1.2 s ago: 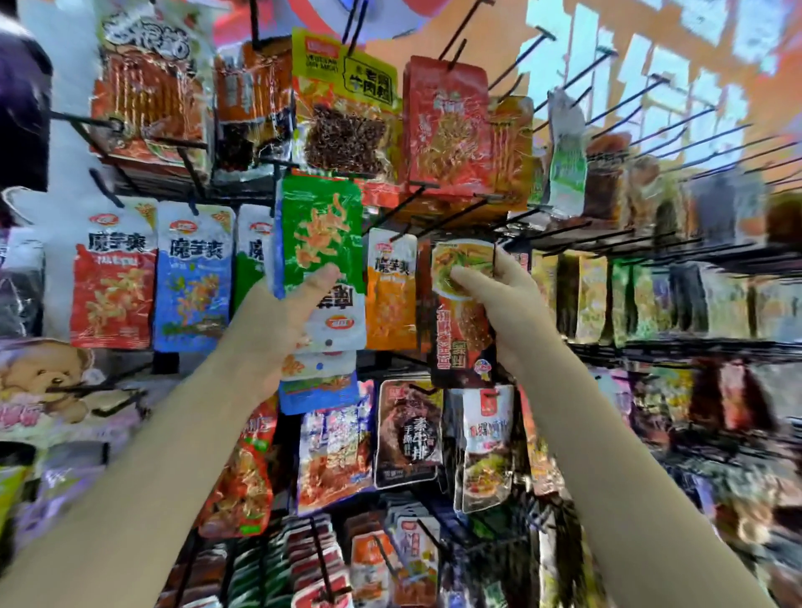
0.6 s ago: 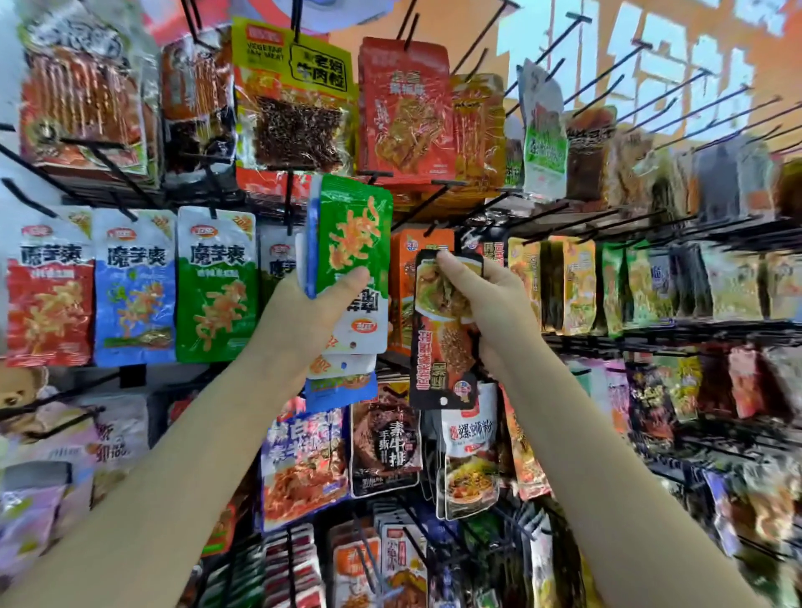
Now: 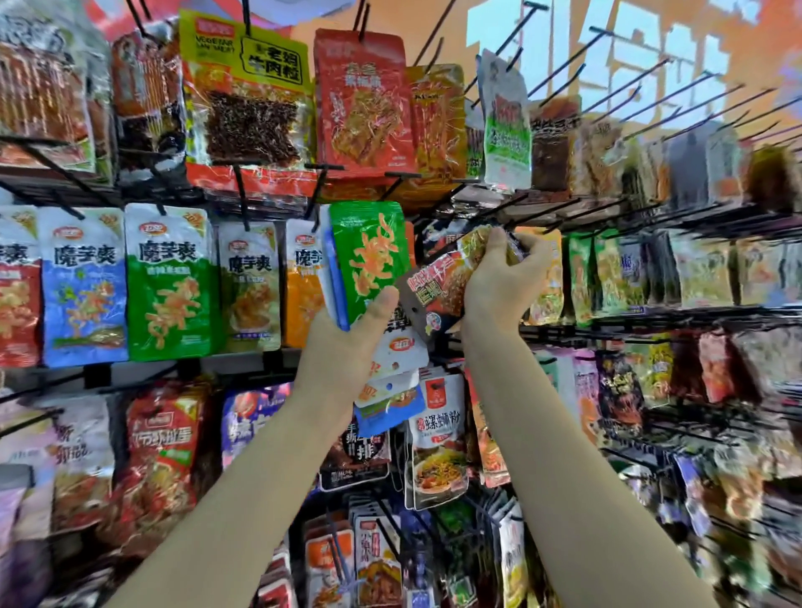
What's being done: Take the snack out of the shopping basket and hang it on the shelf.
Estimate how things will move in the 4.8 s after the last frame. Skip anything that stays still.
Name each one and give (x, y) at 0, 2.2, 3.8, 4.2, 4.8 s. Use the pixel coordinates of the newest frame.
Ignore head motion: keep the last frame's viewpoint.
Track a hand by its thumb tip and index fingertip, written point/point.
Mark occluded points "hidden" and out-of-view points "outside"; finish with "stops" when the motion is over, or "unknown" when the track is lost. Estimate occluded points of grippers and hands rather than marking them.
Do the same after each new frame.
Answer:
green konjac snack packet: (376, 286) (440, 275) hidden (174, 277) (135, 297)
right hand: (502, 227)/(508, 238) (463, 245)/(477, 247) unknown

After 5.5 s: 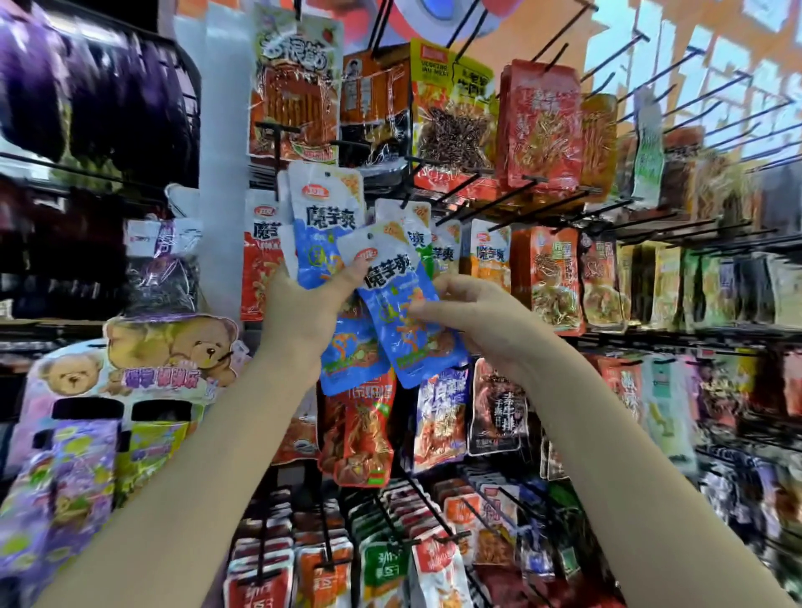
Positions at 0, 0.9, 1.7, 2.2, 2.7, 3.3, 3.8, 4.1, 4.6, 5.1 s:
blue konjac snack packet: (401, 302) (353, 245) (351, 248) (350, 256) (321, 224) hidden hidden hidden hidden hidden
blue konjac snack packet: (328, 238) (273, 241) (278, 240) (278, 240) (354, 245) (350, 246) (340, 254) (333, 263) hidden hidden
blue konjac snack packet: (351, 351) (291, 345) (294, 345) (291, 346) (279, 300) (280, 280) (257, 272) (286, 267) (347, 256) (342, 254)
blue konjac snack packet: hidden hidden hidden hidden (278, 195) (267, 180) (213, 195) (258, 199) (279, 245) (272, 246)
left hand: (371, 261)/(353, 261) (285, 246)/(300, 258) (287, 241)/(291, 239) (294, 243)/(294, 240) (292, 243)/(290, 257) (293, 241)/(295, 243) (261, 235)/(248, 231) (293, 234)/(273, 260) (278, 238)/(287, 244) (270, 235)/(279, 244)
right hand: (409, 307)/(418, 305) (348, 172)/(363, 200) (341, 182)/(344, 189) (356, 192)/(348, 193) (358, 185)/(369, 188) (346, 171)/(365, 202) (351, 178)/(344, 192) (332, 165)/(339, 196) (355, 182)/(367, 208) (327, 177)/(347, 187)

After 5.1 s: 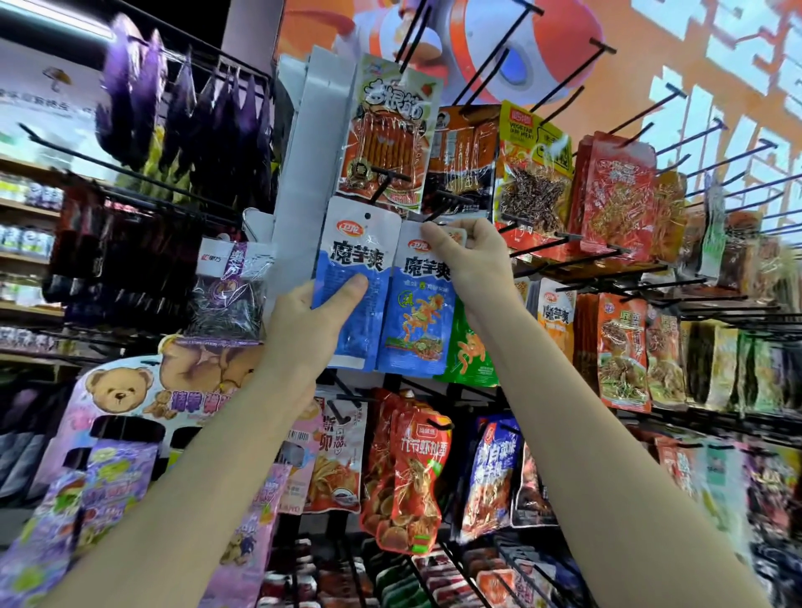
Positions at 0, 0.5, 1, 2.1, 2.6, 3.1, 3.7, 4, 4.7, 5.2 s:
blue konjac snack packet: (353, 285) (377, 289) (402, 297) (423, 298) (425, 294) (424, 317) (424, 317) (424, 317) hidden hidden
left hand: (362, 277)/(369, 287) (382, 285)/(385, 283) (409, 294)/(397, 276) (421, 273)/(415, 276) (419, 273)/(413, 278) (415, 322)/(420, 266) (494, 328)/(488, 284) (688, 526)/(672, 493) outside outside
right hand: (421, 224)/(438, 235) (439, 219)/(432, 232) (453, 217)/(449, 248) (435, 240)/(446, 236) (438, 230)/(437, 243) (456, 297)/(466, 272) (514, 326)/(514, 296) (738, 532)/(727, 505) outside outside

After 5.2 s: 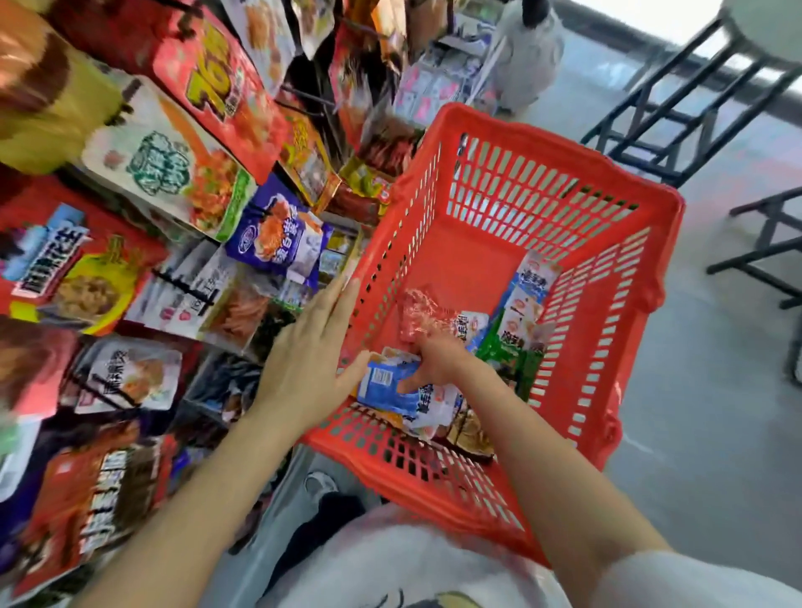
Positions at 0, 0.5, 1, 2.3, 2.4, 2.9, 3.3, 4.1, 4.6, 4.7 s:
blue konjac snack packet: (403, 389) (412, 398) (450, 326) (583, 278) (587, 279) (564, 284) (505, 284) (397, 266) (432, 293) (433, 294)
bunch of red and blue snack packets: hidden hidden hidden (392, 316) (395, 308) (424, 310) (428, 290) (358, 272) (371, 264) (378, 259)
dark brown noodle-picture snack packet: hidden hidden (448, 417) (445, 361) (447, 369) (457, 407) stops
left hand: (368, 345)/(347, 272) (366, 344)/(348, 271) (390, 343)/(355, 273) (400, 293)/(403, 280) (396, 283)/(398, 270) (440, 288)/(430, 273) (473, 271)/(490, 271) (398, 265)/(407, 267) (448, 282)/(434, 268) (451, 270)/(436, 260)
right hand: (398, 390)/(421, 350) (393, 410)/(401, 373) (425, 323)/(426, 296) (562, 251)/(565, 235) (569, 248)/(566, 236) (544, 259)/(528, 252) (487, 254)/(491, 234) (496, 252)/(509, 313) (450, 265)/(429, 252) (439, 279)/(429, 248)

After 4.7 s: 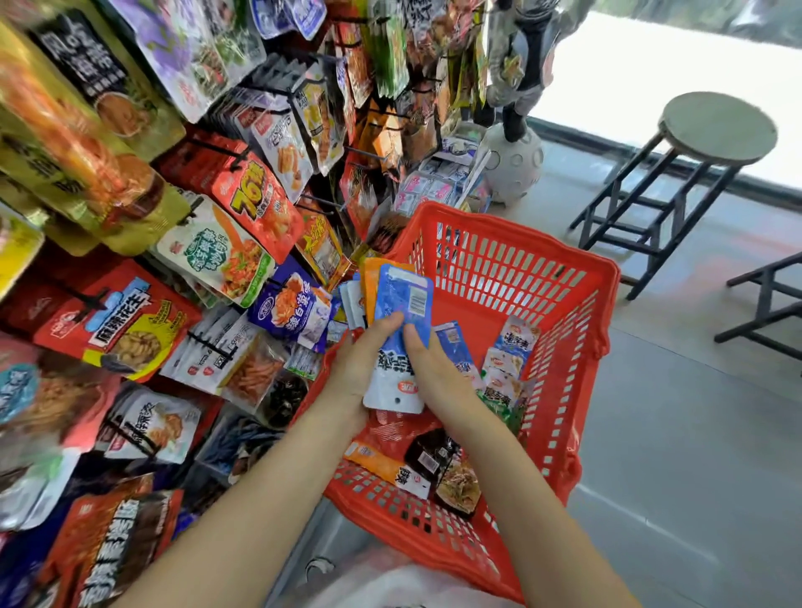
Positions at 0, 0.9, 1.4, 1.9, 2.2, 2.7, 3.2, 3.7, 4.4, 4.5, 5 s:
blue konjac snack packet: (400, 338) (387, 314) (401, 320) (432, 359) (425, 393) (400, 312) (250, 251) hidden hidden hidden hidden
bunch of red and blue snack packets: (358, 313) (359, 323) (374, 325) (425, 346) (405, 372) (372, 310) (178, 264) hidden hidden hidden hidden
left hand: (412, 319)/(408, 316) (385, 280)/(394, 293) (404, 295)/(398, 303) (432, 370)/(431, 287) (441, 403)/(433, 317) (429, 309)/(406, 287) (229, 239)/(272, 225) unknown
right hand: (404, 327)/(401, 305) (407, 329)/(429, 313) (412, 325)/(436, 312) (441, 347)/(449, 306) (428, 367)/(425, 321) (415, 281)/(427, 277) (182, 272)/(268, 158) unknown

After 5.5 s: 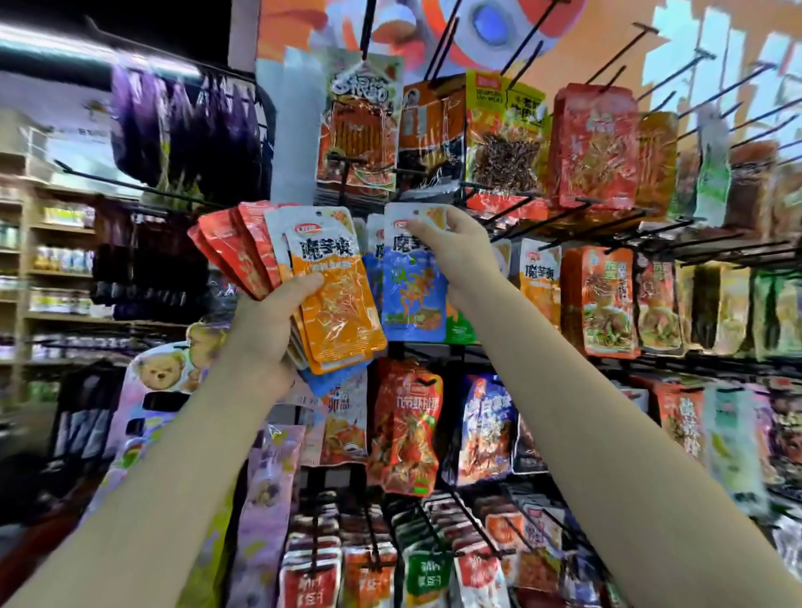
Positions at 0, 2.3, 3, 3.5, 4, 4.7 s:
bunch of red and blue snack packets: (253, 263) (485, 254) (490, 258) (507, 291) (508, 282) (514, 294)
orange konjac snack packet: (333, 288) (625, 284) (614, 297) (614, 297) hidden hidden
orange konjac snack packet: hidden (530, 288) (535, 294) (599, 281) (564, 297) (559, 294)
left hand: (321, 277)/(320, 260) (539, 275)/(528, 271) (543, 281)/(529, 279) (543, 276)/(526, 280) (545, 284)/(541, 275) (547, 291)/(538, 290)
right hand: (404, 213)/(417, 216) (579, 242)/(576, 235) (566, 255)/(562, 251) (597, 264)/(613, 268) (554, 277)/(571, 244) (557, 262)/(557, 244)

